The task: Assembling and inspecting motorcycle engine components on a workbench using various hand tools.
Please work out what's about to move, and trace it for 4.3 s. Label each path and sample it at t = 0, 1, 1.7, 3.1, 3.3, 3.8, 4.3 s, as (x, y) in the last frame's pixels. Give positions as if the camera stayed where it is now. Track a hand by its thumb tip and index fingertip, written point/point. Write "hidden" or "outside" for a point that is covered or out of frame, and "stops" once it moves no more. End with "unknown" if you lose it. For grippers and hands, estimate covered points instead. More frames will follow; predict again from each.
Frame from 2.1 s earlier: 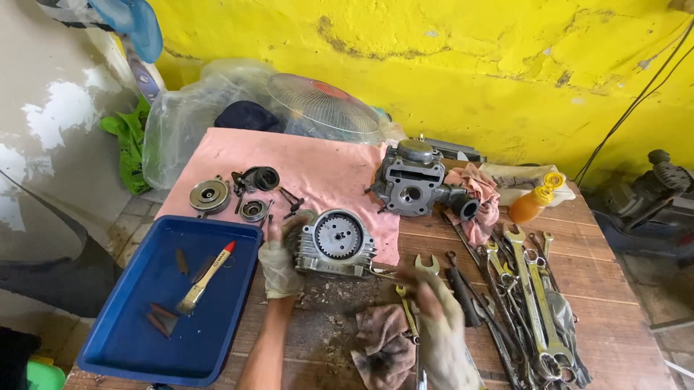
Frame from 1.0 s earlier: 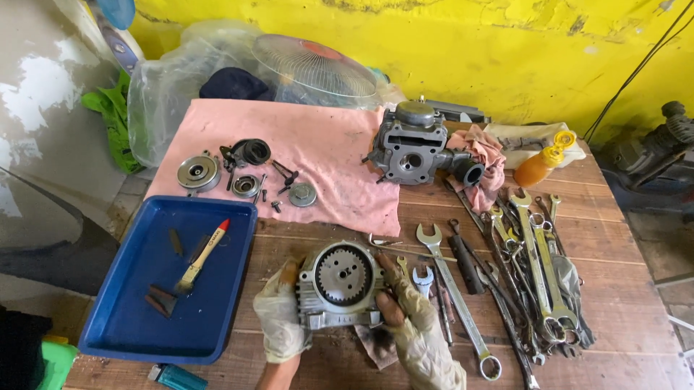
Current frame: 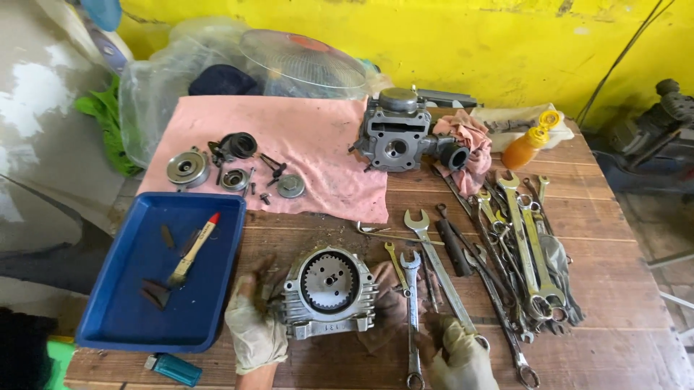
shiny chrome combination wrench: (413, 322) (433, 298) (427, 286) (388, 303) (410, 314) (482, 314) (411, 299)
left hand: (248, 274)/(267, 258) (330, 285)/(300, 246) (343, 294)/(315, 256) (339, 292)/(316, 263) (344, 290)/(319, 261) (336, 295)/(295, 242) (333, 286)/(307, 242)
right hand: (416, 340)/(421, 322) (431, 344)/(438, 312) (377, 305)/(393, 279) (356, 289)/(365, 285) (361, 293)/(372, 287) (464, 307)/(455, 295) (411, 314)/(416, 282)

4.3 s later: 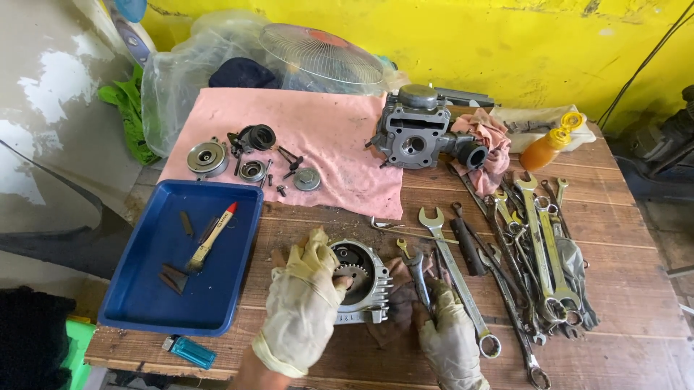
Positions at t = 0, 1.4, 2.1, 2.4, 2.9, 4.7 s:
round toothed cam sprocket: (350, 282) (389, 204) (353, 188) stops
shiny chrome combination wrench: (424, 296) (442, 276) stops
long L-shaped hex key: (409, 233) (409, 233) (409, 233) (409, 233) (426, 228) (401, 271)
left hand: (347, 279)/(323, 235) (334, 262)/(333, 233) (343, 264)/(338, 233) (354, 268)/(352, 234) (347, 273)/(348, 235) (338, 254)/(346, 229)
right hand: (422, 310)/(429, 279) (395, 204)/(391, 198) (405, 210)/(403, 196) (444, 258)/(438, 259) (466, 253)/(455, 248) (428, 311)/(419, 282)

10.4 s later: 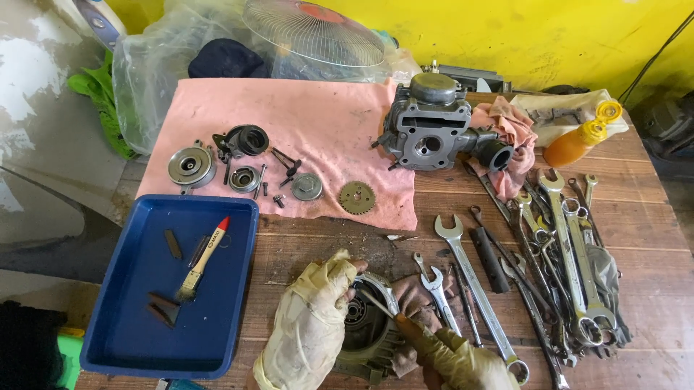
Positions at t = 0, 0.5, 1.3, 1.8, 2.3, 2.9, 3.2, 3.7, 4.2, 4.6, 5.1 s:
long L-shaped hex key: hidden hidden (393, 294) (391, 293) (391, 293) (386, 289) (389, 277) (384, 272) (395, 320) (398, 323) (395, 329)
left hand: (344, 284)/(362, 263) (342, 291)/(361, 262) (362, 292)/(366, 266) (333, 294)/(364, 265) (329, 296)/(365, 265) (340, 291)/(361, 270) (335, 290)/(356, 270) (344, 296)/(386, 267) (343, 286)/(364, 271) (338, 290)/(366, 268) (344, 288)/(367, 269)

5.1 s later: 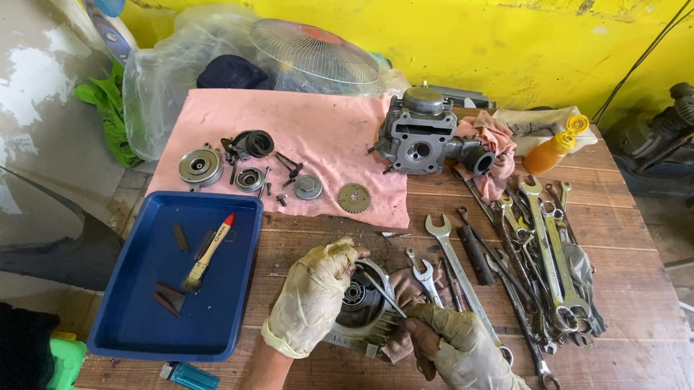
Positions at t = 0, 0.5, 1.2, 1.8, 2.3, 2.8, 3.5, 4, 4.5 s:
long L-shaped hex key: (390, 300) (387, 300) (378, 307) (375, 301) (376, 297) (391, 304) (396, 260) stops
left hand: (345, 269)/(365, 251) (348, 267)/(365, 252) (367, 267)/(369, 256) (367, 269)/(367, 252) (370, 270)/(367, 253) (371, 270)/(367, 253) (362, 270)/(364, 256) stops
right hand: (409, 327)/(388, 311) (403, 327)/(390, 332) (387, 336)/(380, 348) (391, 350)/(383, 318) (401, 346)/(391, 307) (413, 332)/(402, 302) (452, 250)/(423, 238) (447, 250)/(424, 234) (436, 254)/(426, 237)

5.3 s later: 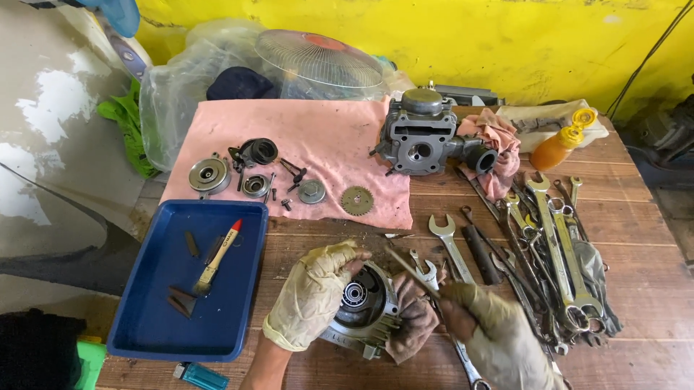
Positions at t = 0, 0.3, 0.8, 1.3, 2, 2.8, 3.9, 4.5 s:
long L-shaped hex key: (414, 274) (405, 305) (389, 299) (379, 302) (383, 295) (373, 300) stops
right hand: (444, 310)/(433, 299) (431, 336)/(424, 310) (418, 336)/(407, 311) (399, 347)/(396, 314) (422, 338)/(403, 306) (388, 356)/(382, 314) (392, 355)/(383, 309) (369, 356)/(375, 312)

